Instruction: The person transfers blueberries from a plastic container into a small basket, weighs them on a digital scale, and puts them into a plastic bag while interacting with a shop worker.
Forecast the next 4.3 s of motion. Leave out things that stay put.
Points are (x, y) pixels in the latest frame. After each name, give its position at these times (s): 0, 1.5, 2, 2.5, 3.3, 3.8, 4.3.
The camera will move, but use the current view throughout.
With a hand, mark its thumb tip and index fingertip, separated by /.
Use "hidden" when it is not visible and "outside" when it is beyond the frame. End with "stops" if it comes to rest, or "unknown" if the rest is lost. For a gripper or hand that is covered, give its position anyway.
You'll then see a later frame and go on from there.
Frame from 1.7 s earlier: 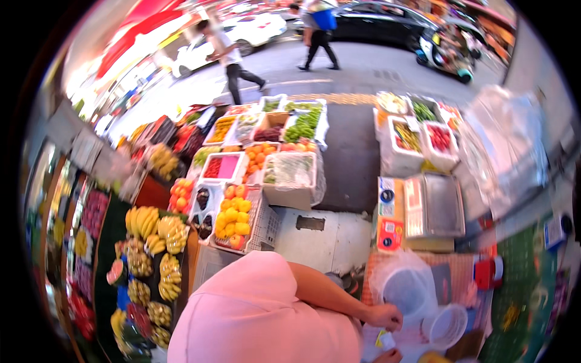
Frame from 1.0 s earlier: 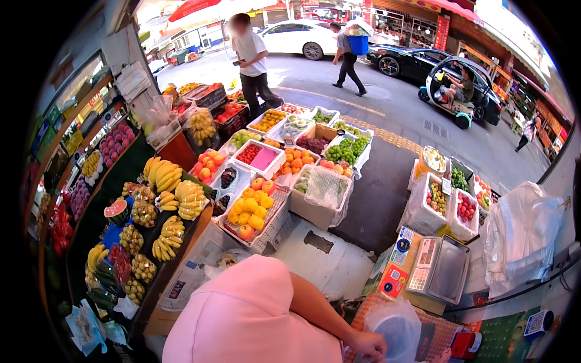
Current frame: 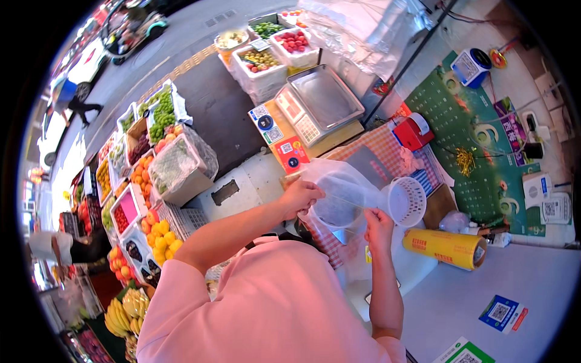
thin clear plastic liner bag: (340, 192) (330, 206) (329, 202) (325, 201) (332, 203) (333, 204) (326, 199)
left hand: (323, 195)/(322, 197) (310, 199)/(307, 185) (302, 187)/(300, 186) (303, 182)/(301, 185) (308, 184)/(314, 190) (315, 192)/(318, 176) (268, 201)/(271, 191)
right hand: (366, 210)/(367, 213) (361, 214)/(354, 218) (365, 211)/(358, 215) (348, 220)/(338, 220) (359, 210)/(355, 209) (358, 198)/(364, 192) (334, 189)/(340, 193)

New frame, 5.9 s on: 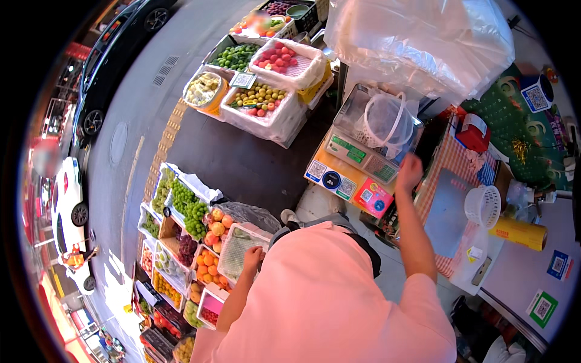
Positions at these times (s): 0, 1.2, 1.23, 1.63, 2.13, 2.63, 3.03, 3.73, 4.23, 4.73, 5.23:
translucent plastic carrier bag: hidden hidden hidden hidden hidden hidden hidden hidden (418, 36) (286, 168) (338, 175)
left hand: (259, 249)/(260, 247) (250, 248)/(250, 246) (252, 247)/(252, 246) (259, 244)/(258, 251) (260, 245)/(259, 250) (266, 233)/(267, 236) (260, 240)/(262, 242) (262, 237)/(265, 240) (261, 233)/(264, 236) (303, 197)/(310, 192) (271, 191)/(273, 201)
right hand: (402, 159)/(402, 162) (373, 170)/(393, 180) (373, 170)/(392, 180) (371, 187)/(382, 186) (428, 207)/(443, 214) (420, 137)/(425, 133) (419, 64)/(419, 56) (419, 58)/(427, 57) (420, 53)/(425, 52) (282, 183)/(281, 181) (393, 144)/(388, 140)

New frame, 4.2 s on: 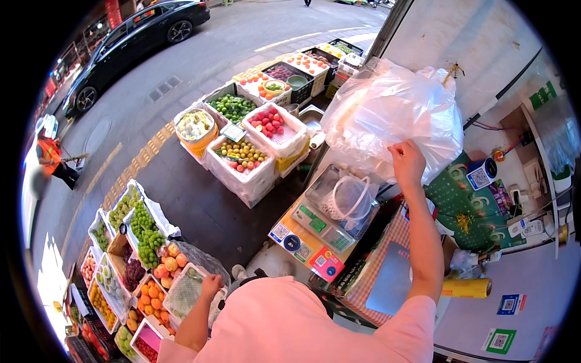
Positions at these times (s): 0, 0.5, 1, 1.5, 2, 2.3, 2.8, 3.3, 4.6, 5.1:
clear plastic tub with white handle: (351, 198) (351, 198) (351, 198) (351, 198) (351, 198) (351, 198) (351, 198) (344, 193) (235, 109) (242, 120)
thin clear plastic liner bag: (350, 200) (350, 200) (350, 200) (350, 200) (350, 200) (350, 200) (350, 200) (343, 195) (234, 113) (241, 122)
translucent plastic carrier bag: (395, 136) (289, 213) (317, 230) (297, 248) (315, 229) (309, 208) (282, 169) (257, 175) (255, 151) (263, 153)
left hand: (220, 277)/(221, 280) (273, 248)/(278, 246) (258, 233)/(258, 241) (278, 218)/(278, 231) (315, 220)/(310, 231) (261, 181)/(261, 182) (263, 143)/(270, 137) (258, 156)/(259, 158) (273, 137)/(271, 141) (291, 162)/(298, 167)
right hand: (393, 149)/(396, 149) (282, 223)/(281, 223) (361, 212)/(358, 209) (285, 237)/(288, 226) (322, 231)/(320, 228) (359, 220)/(354, 222) (314, 184)/(319, 183) (361, 187)/(357, 193) (219, 110)/(218, 117) (230, 116)/(228, 124)

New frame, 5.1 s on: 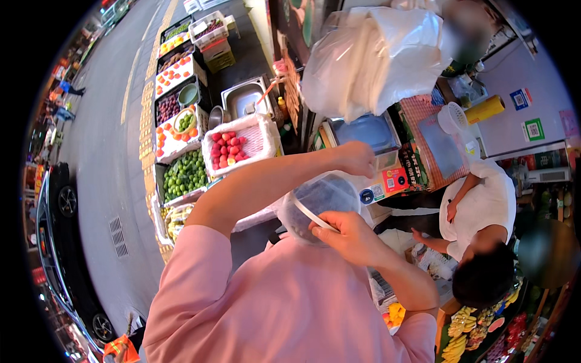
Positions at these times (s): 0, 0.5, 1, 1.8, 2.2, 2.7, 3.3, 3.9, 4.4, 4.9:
clear plastic tub with white handle: (321, 209) (362, 199) (375, 199) (359, 208) (355, 214) (349, 219) (337, 211) (339, 210) (384, 216) (401, 225)
thin clear plastic liner bag: (320, 211) (360, 201) (373, 201) hidden hidden hidden hidden hidden hidden hidden
translucent plastic carrier bag: (331, 192) (379, 182) (365, 195) (360, 203) (355, 210) (341, 220) (328, 209) (339, 210) (384, 216) (403, 225)
left hand: (367, 177)/(366, 170) (330, 191)/(324, 180) (336, 198)/(335, 211) (387, 148)/(380, 155) (391, 195)/(393, 186) (383, 211)/(354, 216) (347, 207)/(335, 206) (374, 179)/(361, 191) (415, 208)/(407, 209) (428, 248)/(431, 247)
right hand: (320, 225)/(318, 227) (382, 201)/(374, 201) (396, 201)/(389, 197) (366, 224)/(361, 223) (356, 229)/(358, 229) (358, 221)/(357, 219) (342, 241)/(344, 233) (366, 202)/(371, 194) (386, 244)/(389, 239) (406, 228)/(402, 216)

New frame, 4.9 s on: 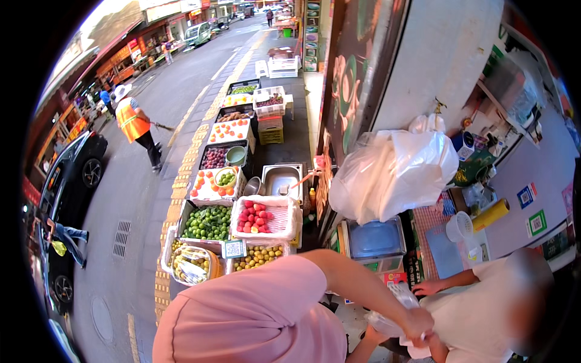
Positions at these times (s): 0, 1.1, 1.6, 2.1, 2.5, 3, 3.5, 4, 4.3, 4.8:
small white perforated basket: (459, 227) (459, 227) (459, 227) (459, 227) (459, 227) (459, 227) (456, 224) (435, 307) (477, 361) (483, 360)
left hand: (415, 335)/(418, 335) (261, 268)/(257, 270) (250, 283)/(249, 284) (275, 270)/(273, 273) (283, 308)/(280, 311) (336, 311)/(334, 314) (386, 334)/(383, 336) (421, 349)/(421, 348) (447, 343)/(447, 341) (477, 317)/(477, 314)
right hand: (398, 321)/(396, 310) (359, 295)/(356, 300) (415, 255)/(423, 258) (420, 249)/(433, 247) (423, 253)/(438, 254) (422, 254)/(436, 255) (437, 250)/(440, 238) (440, 305)/(435, 302) (472, 352)/(468, 354) outside

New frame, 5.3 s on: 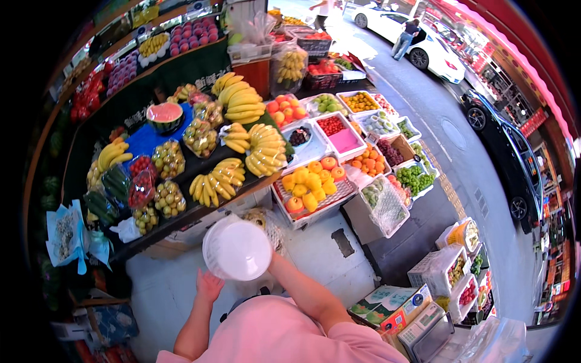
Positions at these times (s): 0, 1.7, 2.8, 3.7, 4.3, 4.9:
small white perforated basket: (237, 250) (258, 248) (273, 250) (258, 255) (284, 246) (273, 248)
left hand: (201, 269)/(214, 268) (242, 269)/(235, 251) (251, 276)/(242, 244) (242, 272)/(243, 263) (224, 289)/(223, 292) (218, 299)/(215, 301)
right hand: (248, 229)/(237, 233) (265, 273)/(271, 263) (298, 264)/(298, 249) (275, 280)/(293, 247) (288, 260)/(309, 245) (280, 255)/(292, 250)

